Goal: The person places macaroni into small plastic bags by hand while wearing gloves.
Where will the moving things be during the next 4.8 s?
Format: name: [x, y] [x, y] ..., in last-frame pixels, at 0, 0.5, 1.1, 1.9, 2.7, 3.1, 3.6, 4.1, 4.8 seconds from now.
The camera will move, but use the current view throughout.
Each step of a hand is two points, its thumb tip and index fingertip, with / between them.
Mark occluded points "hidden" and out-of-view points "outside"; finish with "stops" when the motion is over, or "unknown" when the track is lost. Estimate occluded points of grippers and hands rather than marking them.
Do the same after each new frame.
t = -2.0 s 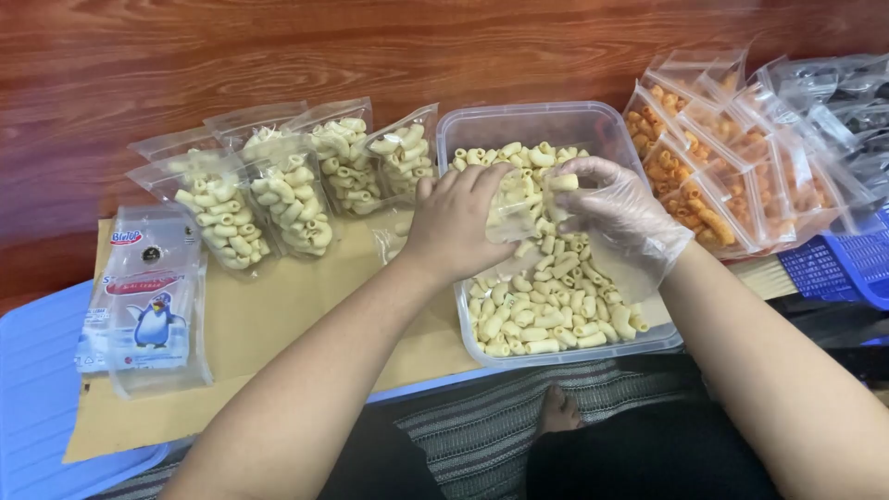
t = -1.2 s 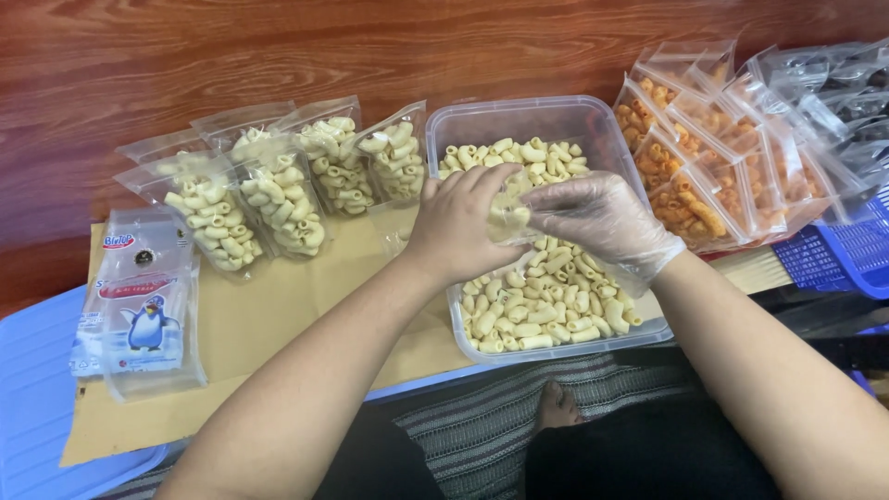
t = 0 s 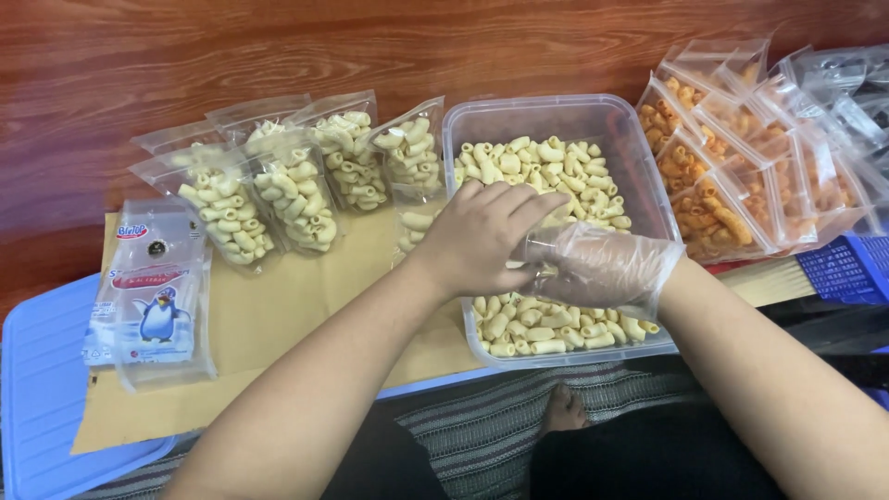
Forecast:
clear zip bag of macaroni: [479, 239] [486, 244] [485, 242] [500, 208] [492, 204] [493, 209] [493, 210] [502, 196] [502, 190]
left hand: [531, 266]/[563, 198] [542, 275]/[574, 201] [548, 275]/[577, 192] [431, 184]/[426, 172] [426, 172]/[426, 179] [433, 175]/[434, 181] [429, 179]/[435, 183] [442, 171]/[445, 159] [430, 165]/[415, 143]
right hand: [540, 292]/[531, 276] [549, 303]/[524, 293] [535, 256]/[535, 273] [542, 201]/[515, 204] [525, 209]/[512, 214] [527, 211]/[508, 224] [528, 207]/[510, 227] [547, 193]/[524, 209] [555, 187]/[525, 202]

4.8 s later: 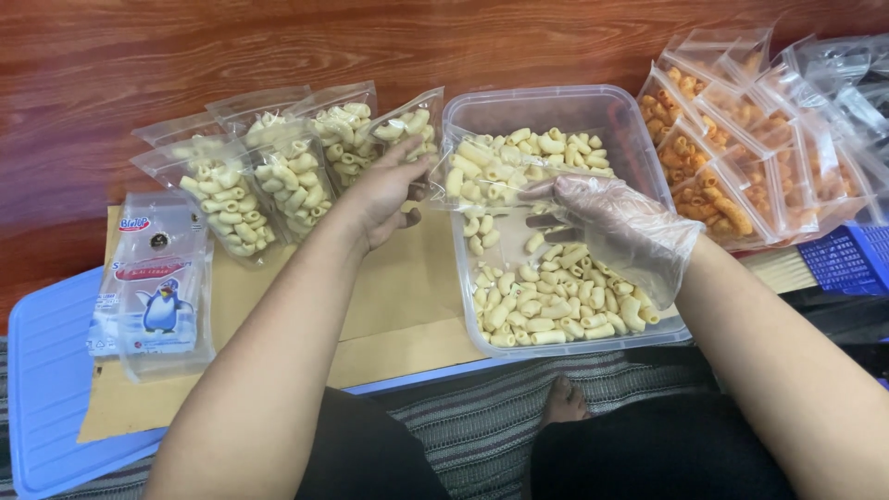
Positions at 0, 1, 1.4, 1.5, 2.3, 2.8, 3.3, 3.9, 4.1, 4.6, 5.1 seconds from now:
clear zip bag of macaroni: [500, 181] [501, 182] [508, 180] [510, 177] [515, 182] [504, 175] [505, 198] [499, 203] [474, 182] [456, 188] [452, 191]
left hand: [428, 156]/[414, 134] [435, 157]/[429, 151] [440, 160]/[436, 141] [440, 165]/[441, 143] [451, 211]/[450, 156] [491, 205]/[460, 114] [489, 239]/[506, 148] [513, 240]/[514, 161] [464, 218]/[467, 156] [459, 227]/[463, 144] [463, 229]/[464, 145]
right hand: [552, 176]/[524, 192] [557, 176]/[533, 191] [563, 173]/[542, 190] [568, 169]/[547, 183] [575, 169]/[555, 187] [554, 181]/[529, 192] [545, 256]/[522, 224] [525, 229]/[498, 220] [552, 146]/[533, 152] [506, 251]/[476, 243] [500, 256]/[492, 235]

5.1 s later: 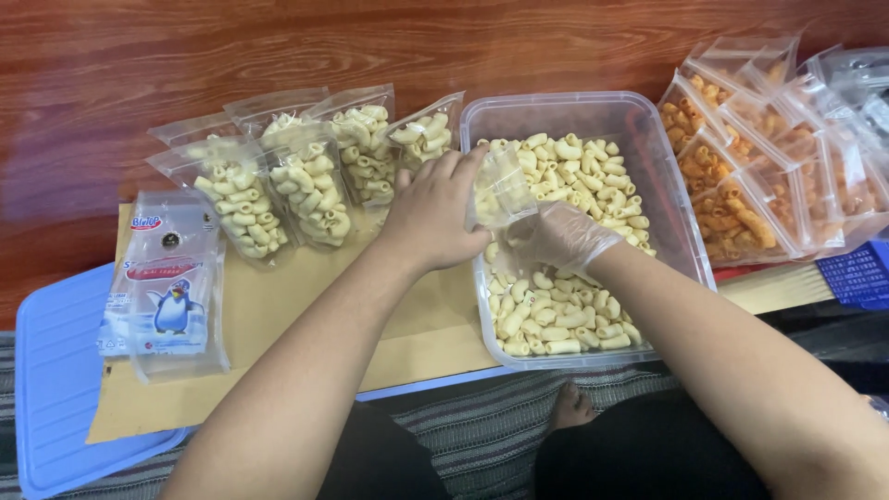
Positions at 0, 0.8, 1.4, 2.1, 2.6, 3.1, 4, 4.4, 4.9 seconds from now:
clear zip bag of macaroni: [469, 194] [496, 203] [501, 207] [490, 196] [491, 192] [494, 196] [499, 218] [491, 236] [488, 237]
left hand: [479, 233]/[482, 148] [523, 255]/[534, 165] [524, 242]/[527, 157] [506, 230]/[507, 142] [507, 230]/[508, 142] [510, 236]/[512, 147] [507, 251]/[538, 153] [519, 264]/[573, 202] [519, 264]/[574, 208]
right hand: [513, 260]/[505, 239] [560, 223]/[563, 184] [571, 205]/[570, 180] [560, 264]/[541, 244] [549, 258]/[544, 234] [569, 183]/[580, 160] [585, 270]/[526, 232] [570, 299]/[520, 257] [569, 300]/[525, 269]

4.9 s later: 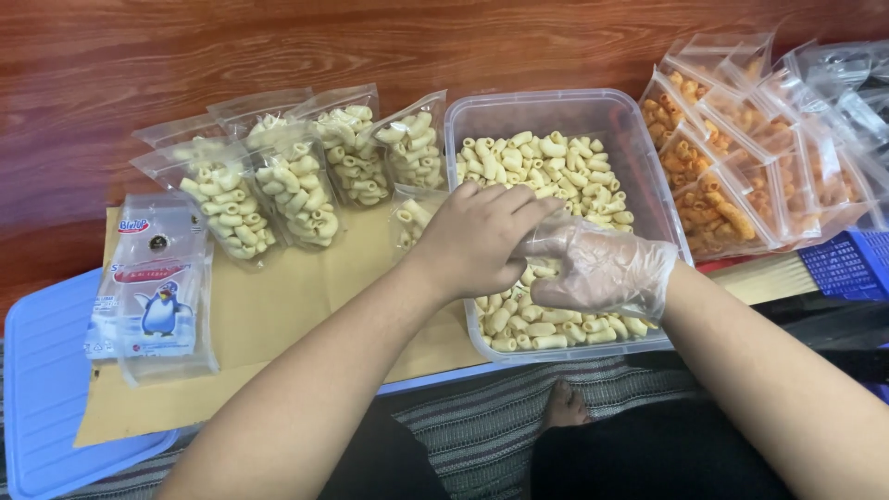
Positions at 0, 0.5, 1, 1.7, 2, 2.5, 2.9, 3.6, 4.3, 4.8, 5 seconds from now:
clear zip bag of macaroni: [475, 231] [479, 233] [478, 219] [482, 213] [463, 197] [449, 193] [446, 194] [442, 194] [457, 197] [476, 209] [476, 208]
pale macaroni piece: hidden hidden hidden hidden hidden hidden hidden hidden [551, 179] [560, 203] [557, 204]
left hand: [506, 257]/[559, 199] [530, 267]/[574, 186] [436, 155]/[414, 176] [533, 254]/[538, 161] [500, 228]/[496, 151] [482, 219]/[477, 145] [483, 221]/[475, 149] [483, 222]/[475, 151] [491, 231]/[492, 156] [514, 245]/[516, 159] [516, 246]/[516, 159]
right hand: [556, 291]/[512, 262] [528, 269]/[489, 258] [544, 230]/[507, 218] [536, 236]/[509, 226] [572, 176]/[560, 157] [514, 265]/[526, 227] [496, 257]/[499, 230] [475, 241]/[476, 219] [541, 207]/[553, 172] [540, 230]/[537, 183] [541, 234]/[540, 178]

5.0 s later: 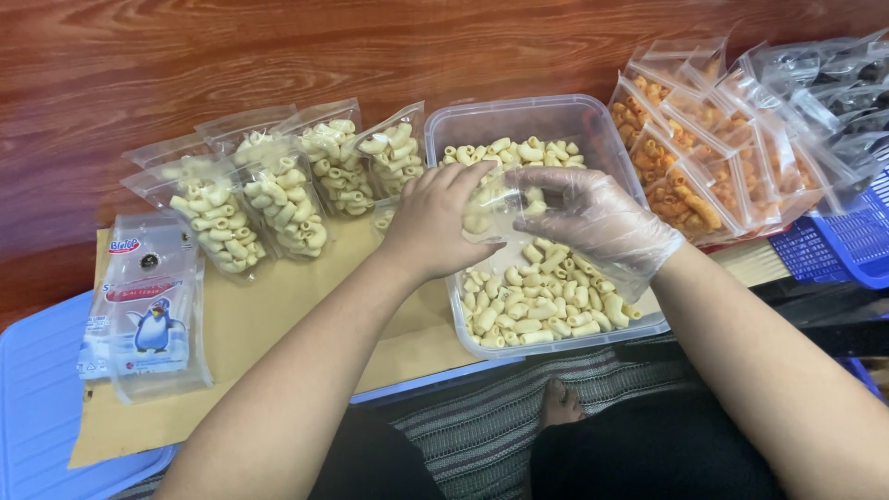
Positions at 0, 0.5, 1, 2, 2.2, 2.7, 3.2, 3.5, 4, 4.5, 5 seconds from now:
clear zip bag of macaroni: [458, 211] [464, 206] [464, 203] [458, 210] [437, 201] [419, 198] [420, 199] [419, 201] [423, 200] [434, 202] [459, 204]
pale macaroni piece: hidden hidden hidden hidden hidden hidden hidden [493, 240] [486, 246] [528, 173] hidden
left hand: [498, 245]/[494, 163] [504, 242]/[497, 157] [494, 231]/[503, 160] [488, 235]/[498, 168] [471, 224]/[466, 157] [455, 215]/[447, 148] [461, 216]/[452, 150] [461, 217]/[453, 153] [463, 219]/[456, 154] [471, 225]/[470, 156] [500, 234]/[500, 153]
right hand: [519, 232]/[516, 180] [524, 228]/[509, 177] [562, 253]/[500, 212] [542, 237]/[511, 209] [541, 203]/[528, 178] [513, 230]/[497, 196] [511, 228]/[505, 214] [515, 222]/[509, 206] [489, 261]/[486, 245] [533, 189]/[538, 164] [535, 227]/[524, 201]

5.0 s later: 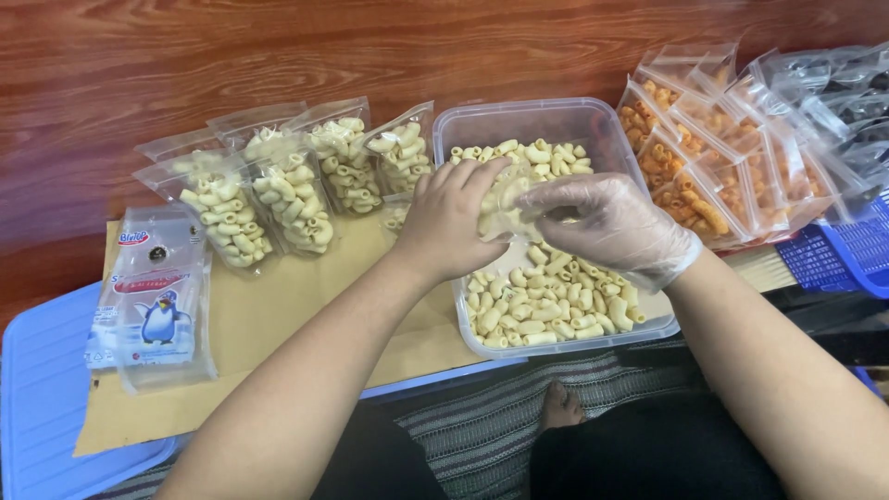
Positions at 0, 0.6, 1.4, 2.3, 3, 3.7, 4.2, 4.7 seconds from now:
clear zip bag of macaroni: [465, 208] [479, 204] [466, 211] [466, 221] [437, 210] stops
left hand: [506, 239]/[508, 159] [511, 238]/[513, 159] [501, 243]/[496, 162] [507, 245]/[523, 175] [479, 230]/[471, 160] [468, 227]/[458, 159] [467, 229]/[461, 159] [474, 231]/[466, 162]
right hand: [542, 233]/[531, 207] [569, 193]/[548, 192] [532, 223]/[508, 196] [524, 246]/[494, 236] [517, 247]/[503, 215] [488, 243]/[499, 212] [482, 246]/[497, 198] [495, 230]/[497, 204]

